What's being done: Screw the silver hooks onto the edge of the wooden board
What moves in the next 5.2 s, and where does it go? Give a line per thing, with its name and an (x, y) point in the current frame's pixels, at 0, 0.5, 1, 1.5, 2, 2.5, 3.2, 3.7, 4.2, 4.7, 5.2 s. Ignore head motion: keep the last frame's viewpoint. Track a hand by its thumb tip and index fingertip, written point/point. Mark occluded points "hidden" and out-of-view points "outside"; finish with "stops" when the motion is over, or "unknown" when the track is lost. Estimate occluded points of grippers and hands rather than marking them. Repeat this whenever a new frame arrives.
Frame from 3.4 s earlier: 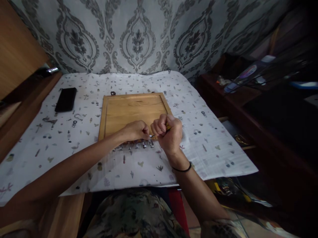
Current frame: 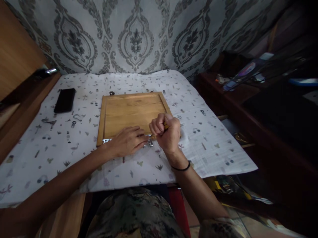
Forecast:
yellow and black screwdriver: (162, 130) (162, 129) (162, 127) (160, 127) (166, 127) (166, 128) (166, 127) (159, 123) (150, 125) (150, 126) (152, 127)
right hand: (166, 108)/(164, 131) (165, 108)/(164, 129) (161, 109)/(164, 130) (157, 111)/(161, 132) (173, 109)/(176, 130) (172, 110)/(175, 129) (171, 109)/(175, 130) (172, 105)/(160, 123) (155, 116)/(151, 118) (156, 120)/(149, 114) (151, 121)/(154, 120)

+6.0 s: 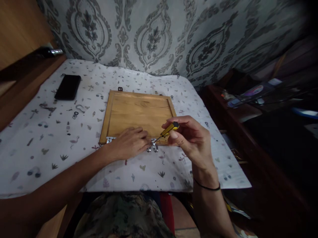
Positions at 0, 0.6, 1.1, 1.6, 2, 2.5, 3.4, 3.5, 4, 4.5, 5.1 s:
yellow and black screwdriver: (166, 132) (167, 133) (167, 134) (171, 131) (174, 132) (175, 133) (175, 131) (174, 129) (173, 131) stops
left hand: (151, 146)/(147, 144) (152, 146)/(147, 144) (153, 137)/(143, 140) (154, 134)/(145, 139) (154, 133)/(147, 141) (153, 132)/(148, 140) (153, 133)/(147, 141) (153, 133)/(146, 140) (151, 135)/(143, 139) stops
right hand: (167, 132)/(167, 123) (167, 130)/(170, 125) (172, 126)/(166, 122) (179, 123)/(174, 119) (188, 125)/(176, 121) (188, 126)/(181, 122) (187, 125)/(181, 121) (187, 125)/(178, 116) (183, 128)/(179, 120) (182, 126)/(180, 121) (182, 127)/(178, 123)

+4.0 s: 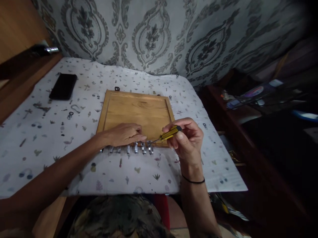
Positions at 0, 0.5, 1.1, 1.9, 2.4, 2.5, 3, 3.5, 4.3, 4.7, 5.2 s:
right hand: (176, 131)/(173, 124) (175, 130)/(175, 124) (176, 131)/(172, 126) (178, 134)/(171, 121) (175, 136)/(177, 129) (177, 135)/(173, 124) (176, 137)/(173, 129) (173, 138)/(172, 131) (173, 137)/(171, 130) (174, 134)/(167, 123) (167, 130)/(165, 127)

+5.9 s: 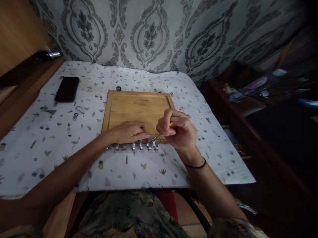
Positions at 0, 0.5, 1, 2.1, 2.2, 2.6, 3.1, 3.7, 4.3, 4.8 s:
yellow and black screwdriver: (168, 128) (167, 127) (169, 128) (164, 130) (164, 131) (161, 134) (164, 131) (165, 132) (165, 132) (168, 130)
right hand: (167, 118)/(168, 128) (171, 112)/(157, 120) (165, 116)/(160, 128) (173, 118)/(165, 126) (172, 121)/(165, 128) (168, 125)/(152, 135) (166, 129)/(161, 130) (164, 128)/(169, 128) (173, 127)/(162, 129) (183, 124)/(159, 130)

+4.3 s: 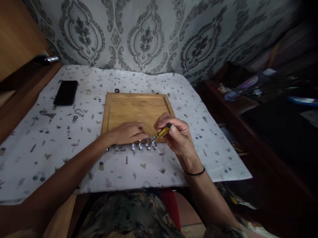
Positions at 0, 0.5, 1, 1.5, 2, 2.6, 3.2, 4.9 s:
yellow and black screwdriver: (162, 132) (165, 130) (169, 129) (165, 130) (171, 131) (170, 132) (174, 128) (164, 128)
right hand: (170, 126)/(160, 129) (179, 124)/(157, 129) (191, 105)/(171, 129) (171, 114)/(163, 124) (167, 117)/(158, 112) (178, 110)/(172, 111) (184, 105)/(178, 108) (159, 110)/(143, 108)

